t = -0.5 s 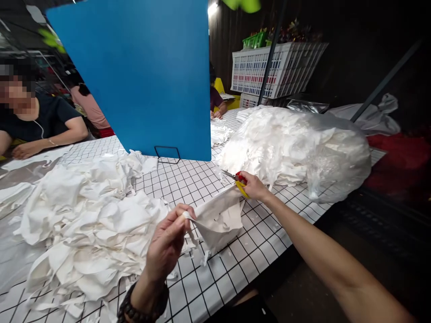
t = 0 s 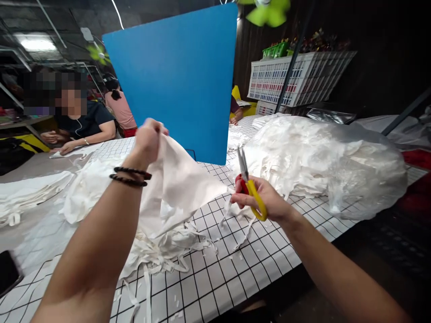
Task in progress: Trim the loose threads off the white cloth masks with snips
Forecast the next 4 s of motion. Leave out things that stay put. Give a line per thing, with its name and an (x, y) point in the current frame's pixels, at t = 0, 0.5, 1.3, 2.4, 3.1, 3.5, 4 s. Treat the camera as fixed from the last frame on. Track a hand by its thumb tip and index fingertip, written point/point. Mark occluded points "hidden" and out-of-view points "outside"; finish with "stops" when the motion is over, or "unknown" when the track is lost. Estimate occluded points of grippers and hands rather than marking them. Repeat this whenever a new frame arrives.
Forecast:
red and yellow snips: (249, 187) (239, 246) (208, 236) (226, 261) (228, 260) (247, 216) (248, 215)
white cloth mask: (178, 187) (189, 226) (175, 228) (178, 233) (178, 231) (167, 223) (156, 212)
white cloth mask: hidden (245, 203) (245, 203) (245, 203) (245, 203) (239, 205) (236, 214)
left hand: (153, 129)/(166, 137) (217, 235)/(229, 243) (190, 253)/(196, 254) (200, 257)/(207, 262) (201, 257)/(208, 264) (143, 220)/(149, 223) (232, 233)/(224, 211)
right hand: (234, 197)/(239, 193) (220, 252)/(229, 247) (196, 237)/(201, 231) (216, 279)/(226, 256) (217, 273)/(230, 259) (239, 227)/(244, 222) (240, 220)/(241, 215)

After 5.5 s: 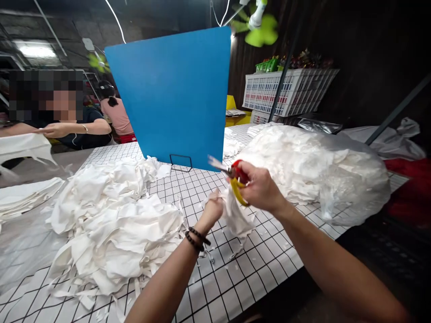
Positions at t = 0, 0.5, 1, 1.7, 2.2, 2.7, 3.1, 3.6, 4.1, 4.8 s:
red and yellow snips: (233, 178) (228, 200) (215, 200) (249, 244) (222, 228) (223, 243) (237, 258) (234, 262) (236, 263) (245, 253)
white cloth mask: (234, 215) (205, 221) (201, 227) (210, 228) (195, 230) (200, 227) (203, 229) (203, 230) (206, 230) (206, 231)
right hand: (230, 184)/(232, 181) (213, 207)/(219, 202) (217, 199)/(216, 200) (240, 259)/(241, 244) (207, 233)/(211, 229) (212, 245)/(216, 239) (230, 272)/(238, 257) (227, 273)/(237, 259) (228, 273)/(241, 266) (229, 250)/(233, 262)

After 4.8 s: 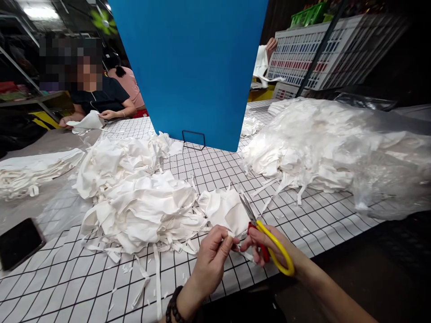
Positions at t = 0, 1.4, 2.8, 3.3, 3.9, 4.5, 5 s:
red and yellow snips: (263, 235) (261, 214) (251, 245) (251, 248) (254, 248) (285, 185) (267, 209)
white cloth mask: (225, 211) (228, 215) (217, 231) (219, 230) (221, 228) (165, 189) (175, 191)
left hand: (233, 240)/(241, 247) (246, 216)/(252, 219) (223, 239)/(230, 247) (225, 242)/(232, 251) (224, 238)/(231, 246) (151, 169)/(138, 173) (248, 216)/(247, 206)
right hand: (246, 230)/(248, 241) (248, 227)/(256, 220) (246, 254)/(251, 243) (245, 254)/(255, 249) (246, 255)/(260, 252) (280, 188)/(287, 189) (255, 208)/(260, 205)

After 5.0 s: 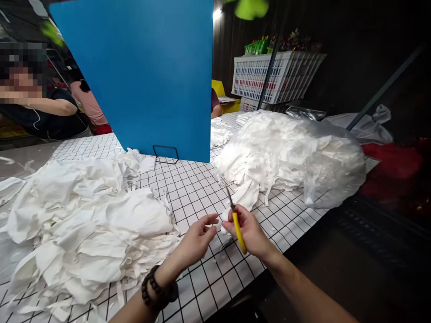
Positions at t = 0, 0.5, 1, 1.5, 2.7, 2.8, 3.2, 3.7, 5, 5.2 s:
red and yellow snips: (235, 218) (234, 228) (239, 225) (202, 222) (235, 267) (235, 267) (237, 267) (249, 245) (242, 239) (224, 232)
white cloth mask: (242, 199) (235, 210) (236, 209) (211, 226) (208, 222) (208, 222) (208, 223) (208, 224) (195, 231) (188, 233)
left hand: (218, 229)/(219, 218) (212, 240)/(212, 226) (210, 247)/(211, 258) (203, 256)/(208, 268) (206, 258)/(212, 269) (207, 258)/(212, 270) (207, 258)/(213, 270) (204, 257)/(209, 269) (214, 234)/(219, 238) (210, 238)/(209, 249)
right hand: (224, 219)/(230, 215) (228, 238)/(231, 221) (240, 227)/(238, 223) (194, 229)/(193, 222) (225, 280)/(237, 264) (227, 277)/(238, 266) (230, 273)/(242, 268) (235, 251)/(246, 248) (225, 240)/(232, 236) (216, 238)/(214, 227)

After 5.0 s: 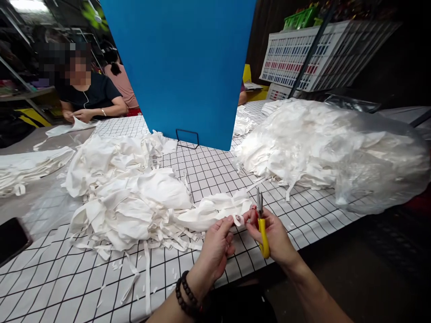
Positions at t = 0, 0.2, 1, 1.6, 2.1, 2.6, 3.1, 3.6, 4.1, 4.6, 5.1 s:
red and yellow snips: (262, 224) (243, 216) (246, 221) (246, 217) (267, 224) (242, 218) (252, 232) (248, 239) (253, 242) (252, 242) (264, 178)
white cloth mask: (214, 210) (208, 211) (207, 213) (207, 213) (211, 215) (207, 213) (208, 216) (207, 215) (207, 215) (208, 214) (166, 200)
left hand: (232, 216)/(236, 220) (228, 218)/(226, 228) (230, 218)/(231, 224) (232, 220)/(234, 221) (229, 215)/(232, 217) unknown
right hand: (244, 222)/(251, 220) (234, 220)/(233, 209) (236, 224)/(235, 215) (236, 218)/(238, 210) (248, 229)/(252, 225) (225, 221)/(234, 215) (240, 238)/(247, 227) (239, 252)/(249, 235) (244, 247)/(255, 242) (242, 247)/(257, 244) (266, 181)/(266, 177)

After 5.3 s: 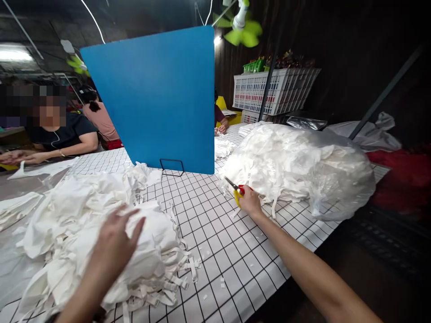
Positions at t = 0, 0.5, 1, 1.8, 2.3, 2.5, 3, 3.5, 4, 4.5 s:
red and yellow snips: (237, 191) (253, 237) (251, 248) (250, 240) (245, 238) (245, 229) (226, 209) (215, 257) (246, 266) (237, 285)
white cloth mask: (244, 179) (223, 237) (222, 236) (223, 230) (222, 232) (222, 232) (232, 240) (210, 233) (209, 240) (210, 237)
left hand: (150, 216)/(141, 212) (203, 239)/(201, 231) (235, 270)/(237, 268) (230, 239)/(230, 251) (235, 247)/(229, 246) (243, 236)/(236, 246) (221, 217)/(224, 223) (195, 264)/(201, 271) (202, 265)/(207, 275) (208, 271)/(212, 283)
right hand: (238, 197)/(237, 193) (244, 240)/(243, 234) (251, 253)/(252, 251) (236, 251)/(243, 242) (236, 246)/(237, 234) (241, 233)/(241, 222) (223, 214)/(220, 205) (207, 265)/(210, 254) (229, 278)/(236, 261) (227, 309)/(238, 282)

